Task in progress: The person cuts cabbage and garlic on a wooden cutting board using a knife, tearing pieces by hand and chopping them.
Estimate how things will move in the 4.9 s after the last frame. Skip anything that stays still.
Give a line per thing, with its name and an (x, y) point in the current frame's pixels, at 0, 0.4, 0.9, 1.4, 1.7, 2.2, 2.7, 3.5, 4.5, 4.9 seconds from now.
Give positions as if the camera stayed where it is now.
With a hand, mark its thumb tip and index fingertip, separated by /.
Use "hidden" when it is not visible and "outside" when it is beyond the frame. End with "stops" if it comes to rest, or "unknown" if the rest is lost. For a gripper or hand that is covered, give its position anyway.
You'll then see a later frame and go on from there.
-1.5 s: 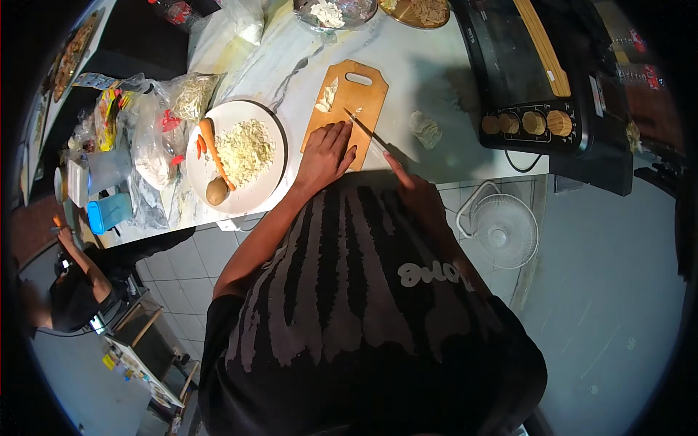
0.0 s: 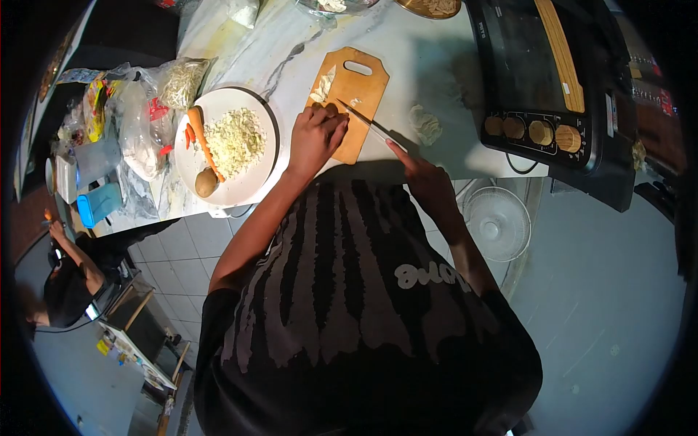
kitchen knife: (377, 131) (380, 122) (372, 145) (363, 137) (373, 132) (369, 148) (367, 146) stops
small garlic piece: hidden hidden (341, 121) (339, 125) (338, 128) (339, 128) (339, 127) (337, 127) (333, 132) (335, 127)
left hand: (340, 124)/(342, 115) (342, 121)/(341, 112) (341, 125)/(341, 119) (340, 128)/(341, 123) (338, 127)/(337, 120) stops
right hand: (408, 169)/(391, 138) (409, 166)/(395, 133) (401, 182)/(385, 151) (395, 178)/(379, 146) (400, 172)/(385, 143) (399, 179)/(384, 156) (391, 185)/(381, 154) (387, 180)/(378, 154) stops

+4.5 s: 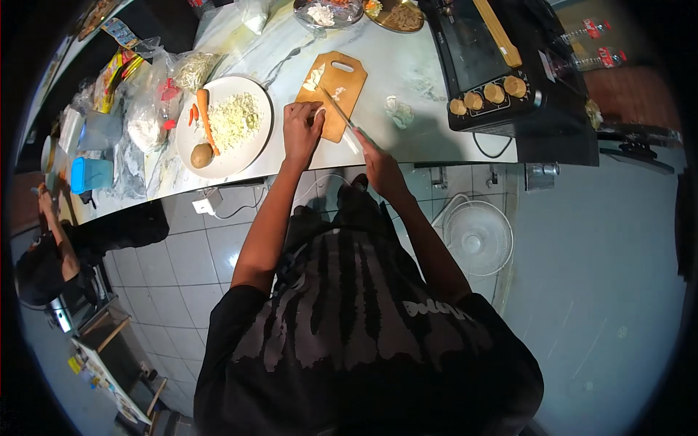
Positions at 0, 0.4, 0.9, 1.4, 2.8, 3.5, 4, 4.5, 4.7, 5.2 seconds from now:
kitchen knife: (347, 121) (347, 122) (340, 119) (336, 119) (337, 118) (331, 124) (331, 123) (327, 125) (330, 122) (324, 126)
left hand: (322, 110)/(320, 104) (323, 111)/(322, 105) (319, 111)/(320, 104) (321, 111)/(320, 106) (318, 112)/(317, 106) (313, 111)/(311, 108) (309, 112)/(310, 107) (311, 116)/(312, 111) stops
right hand: (366, 149)/(358, 124) (370, 147)/(360, 124) (363, 148)/(351, 122) (358, 153)/(349, 128) (356, 160)/(348, 129) (348, 157)/(341, 132) (349, 157)/(342, 132) (344, 163)/(337, 135) (347, 160)/(342, 135) (343, 161)/(333, 135)

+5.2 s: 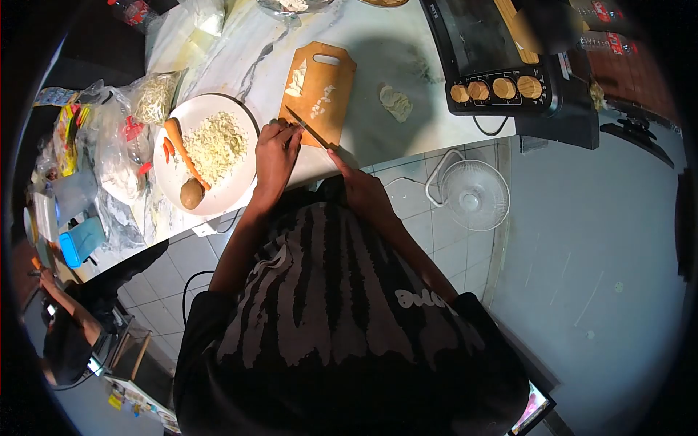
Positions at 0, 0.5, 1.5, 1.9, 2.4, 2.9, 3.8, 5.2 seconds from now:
kitchen knife: (318, 138) (318, 138) (321, 133) (322, 133) (317, 131) (347, 112) (355, 106) (345, 99)
small garlic piece: (301, 126) (300, 125) (302, 125) (303, 124) (304, 124) (314, 112) hidden hidden
left hand: (298, 131)/(297, 123) (295, 128)/(295, 123) (301, 126)/(297, 119) (301, 126)/(301, 119) (303, 125)/(300, 119) (315, 114)/(311, 105) (328, 101)/(328, 85) (327, 87)/(326, 83)
right hand: (346, 174)/(331, 148) (344, 172)/(333, 145) (343, 170)/(333, 145) (348, 169)/(336, 142) (349, 169)/(333, 144) (365, 149)/(360, 123) (365, 146)/(364, 121) (352, 139)/(353, 109)

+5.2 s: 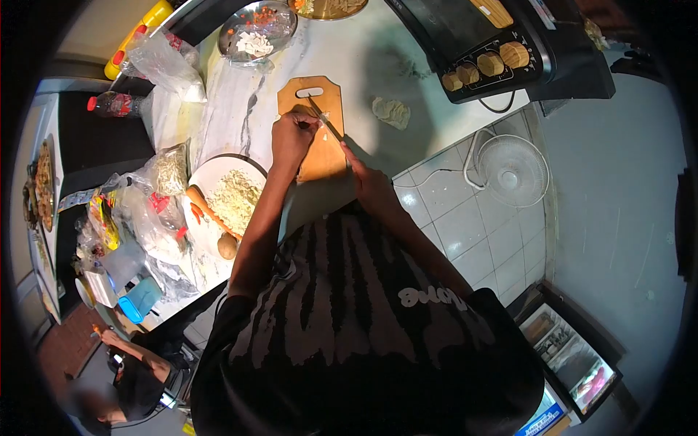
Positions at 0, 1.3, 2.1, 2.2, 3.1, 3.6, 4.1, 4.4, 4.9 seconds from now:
kitchen knife: (334, 130) (338, 126) (351, 116) (350, 122) (315, 157) (266, 204) (312, 170) (285, 206) (350, 150)
bunch of chopped garlic bits: (323, 122) (323, 122) (323, 122) (323, 122) (301, 138) (244, 180) hidden hidden hidden
left hand: (316, 121)/(315, 117) (319, 118)/(320, 113) (318, 127)/(311, 109) (320, 127)/(311, 115) (309, 179)/(290, 151) (275, 213)/(232, 198) (290, 190)/(242, 160) (255, 199)/(210, 192) (300, 150)/(296, 142)
right hand: (353, 165)/(345, 137) (363, 158)/(352, 133) (375, 145)/(365, 120) (375, 146)/(364, 120) (344, 165)/(325, 145) (297, 203)/(274, 194) (347, 180)/(324, 160) (321, 206)/(290, 192) (371, 175)/(366, 148)

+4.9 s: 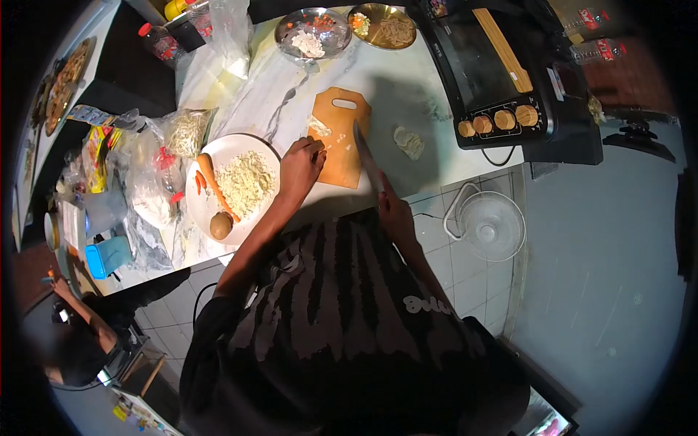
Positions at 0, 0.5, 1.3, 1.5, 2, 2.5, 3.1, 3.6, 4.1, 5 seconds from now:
kitchen knife: (369, 165) (366, 149) (367, 156) (367, 160) (362, 164) (356, 172) (268, 203) (279, 200) (371, 121) (353, 134)
bunch of pale vegetable strips: (318, 126) (318, 126) (318, 126) (318, 126) (318, 126) (318, 126) (318, 126) (318, 126) (301, 127) hidden
left hand: (324, 151)/(322, 143) (294, 139)/(292, 126) (304, 129)/(300, 128) (329, 145)/(326, 143) (337, 147)/(337, 136) (339, 147)/(342, 141) (244, 201)/(236, 188) (263, 193)/(223, 180) (294, 134)/(284, 134) (222, 201)/(226, 196)
right hand: (381, 192)/(383, 167) (375, 178)/(380, 154) (380, 183)/(381, 159) (378, 191)/(379, 167) (371, 192)/(376, 166) (367, 200)/(367, 176) (292, 214)/(276, 192) (302, 207)/(283, 188) (381, 148)/(377, 133) (381, 141)/(362, 125)

